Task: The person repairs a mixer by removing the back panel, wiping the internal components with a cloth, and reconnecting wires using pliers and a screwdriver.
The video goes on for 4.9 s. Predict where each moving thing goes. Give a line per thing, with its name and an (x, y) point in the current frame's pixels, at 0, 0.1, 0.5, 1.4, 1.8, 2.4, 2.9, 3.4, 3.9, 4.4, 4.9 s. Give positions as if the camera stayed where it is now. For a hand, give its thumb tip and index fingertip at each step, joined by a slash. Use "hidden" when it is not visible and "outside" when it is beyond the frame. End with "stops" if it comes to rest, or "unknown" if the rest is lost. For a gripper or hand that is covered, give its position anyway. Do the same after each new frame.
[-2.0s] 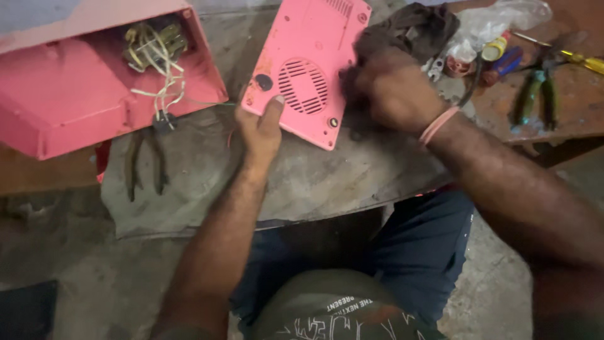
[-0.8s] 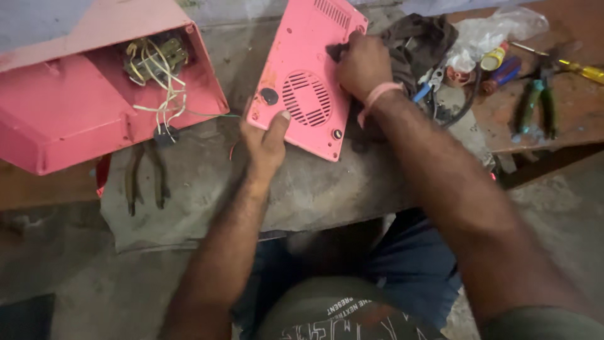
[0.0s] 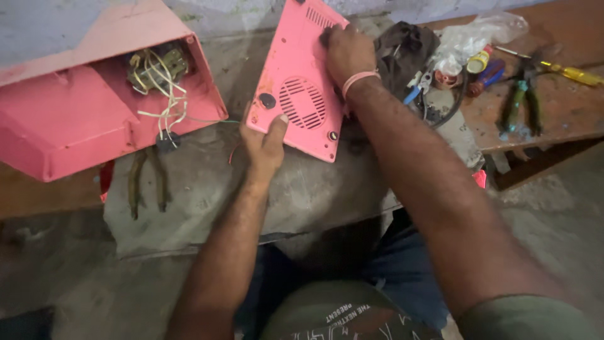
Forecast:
pink vented base panel: (302, 77) (304, 78) (318, 60) (399, 80) (418, 84) (422, 91) (436, 108) (465, 84) (391, 81) (389, 86) (422, 81)
pink mixer housing: (109, 96) (109, 96) (109, 96) (102, 89) (106, 92) (174, 83) (227, 76) (165, 81) stops
dark brown cloth: (401, 55) (404, 54) (378, 55) (295, 56) stops
left hand: (281, 119)/(276, 103) (282, 117)/(277, 103) (288, 109)/(280, 86) (140, 71)/(125, 20) (104, 51)/(98, 42) unknown

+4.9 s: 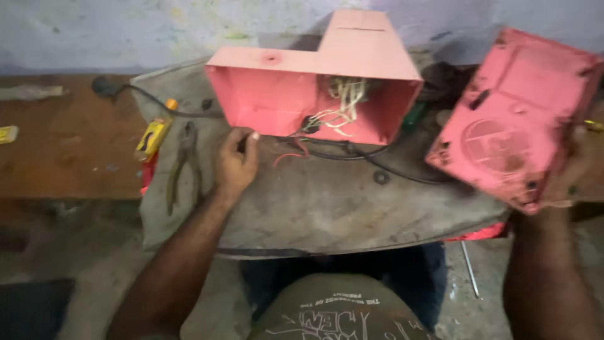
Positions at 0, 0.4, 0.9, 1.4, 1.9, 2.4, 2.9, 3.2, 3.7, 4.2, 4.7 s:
pink vented base panel: (517, 117) (525, 98) (517, 104) stops
pink mixer housing: (319, 90) (319, 90) (319, 90) (323, 78) (318, 87) stops
black power cord: (355, 150) (355, 150) (360, 142) (368, 144) (406, 125) (412, 142) (380, 170) stops
black rotary switch with wires: (311, 124) (309, 123) (301, 135) (301, 135) (301, 135) (299, 137) (269, 111) (265, 111) (277, 126) (283, 125) (279, 113)
left hand: (256, 134)/(254, 134) (295, 124)/(298, 112) (291, 101)/(284, 82) (313, 71)/(297, 44) (310, 139)/(306, 115) (323, 135)/(313, 116) (299, 100)/(303, 83) (296, 104)/(306, 85) (285, 118)/(282, 106) (298, 127)/(294, 102) (297, 110)/(292, 92)
right hand: (551, 128)/(536, 111) (548, 129)/(546, 115) (403, 169)/(412, 152) (399, 163)/(392, 144) (459, 154)/(461, 146) (464, 169)/(466, 159) (362, 146)/(367, 124) (308, 109)/(310, 83) (339, 114)/(342, 110) (352, 168)/(358, 163) (318, 187)/(325, 166)

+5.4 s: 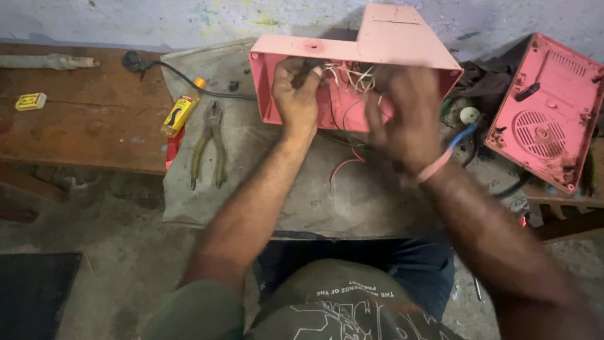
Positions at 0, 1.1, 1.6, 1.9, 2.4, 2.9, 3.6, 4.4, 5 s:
black rotary switch with wires: (313, 68) (310, 66) (314, 64) (315, 64) (314, 66) (319, 69) (322, 84) (327, 89) (321, 69)
left hand: (318, 69)/(306, 63) (309, 71)/(301, 57) (318, 71)/(312, 68) (310, 71)/(316, 59) (325, 71)/(303, 56) (326, 79)/(312, 63) (326, 102)/(316, 76) (330, 102)/(326, 84) (323, 83)/(306, 73)
right hand: (369, 100)/(378, 83) (359, 51)/(364, 46) stops

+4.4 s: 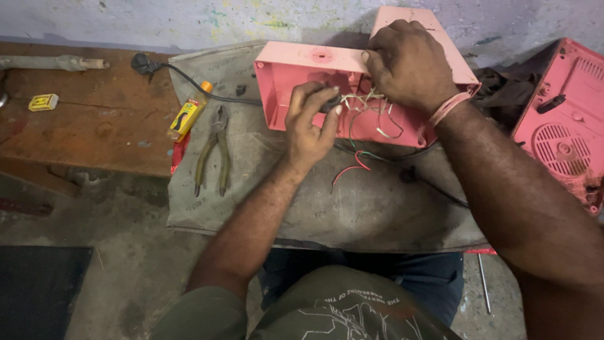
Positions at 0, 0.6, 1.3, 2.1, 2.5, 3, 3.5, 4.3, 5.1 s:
black rotary switch with wires: (330, 101) (326, 78) (319, 77) (318, 75) (314, 73) (312, 74) (317, 75) stops
left hand: (336, 107)/(332, 90) (330, 87)/(312, 78) (324, 83)/(310, 74) (320, 81)/(308, 71) (320, 73)/(305, 63) (321, 75)/(315, 67) (305, 60)/(312, 60) (314, 66)/(315, 64) (331, 75)/(325, 60)
right hand: (368, 57)/(375, 52) (369, 57)/(374, 53) (367, 56)/(373, 52) (367, 56)/(373, 51) (366, 56)/(373, 52) (366, 57)/(374, 53) (368, 56)/(375, 51) (381, 128)/(390, 119) (376, 124)/(386, 116)

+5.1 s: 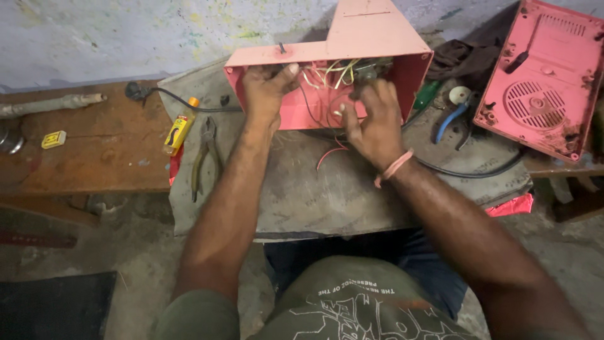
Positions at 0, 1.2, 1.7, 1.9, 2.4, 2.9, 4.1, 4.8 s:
black rotary switch with wires: (283, 71) (298, 85) (296, 72) (300, 73) (283, 70) (279, 65) stops
left hand: (294, 67)/(286, 54) (306, 87)/(305, 84) (301, 82)/(299, 71) (298, 83)/(293, 65) (294, 74)/(280, 53) (292, 69)/(276, 52) (286, 63)/(272, 54) (280, 65)/(276, 53)
right hand: (343, 108)/(351, 99) (341, 91)/(344, 87) (334, 101)/(336, 92) (333, 91)/(336, 86) (332, 84)/(333, 75) (325, 100)/(330, 85) (327, 127)/(331, 106) (327, 126)/(331, 106)

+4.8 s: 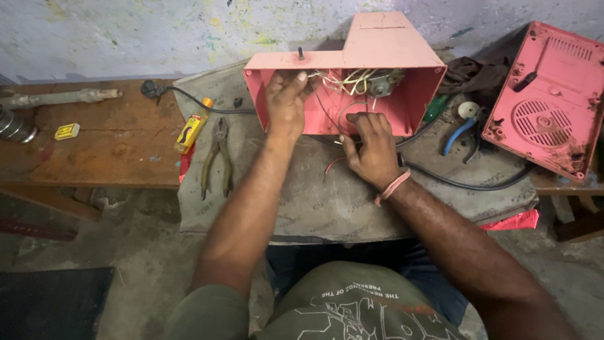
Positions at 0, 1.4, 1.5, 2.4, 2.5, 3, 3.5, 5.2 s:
pink vented base panel: (551, 98) (551, 98) (551, 98) (551, 98) (551, 98) (575, 94) outside outside
right hand: (345, 138)/(350, 119) (337, 88)/(346, 77) (332, 90)/(345, 81) (344, 105)/(363, 77) (393, 123)/(412, 99) (573, 141)/(583, 124) outside unknown

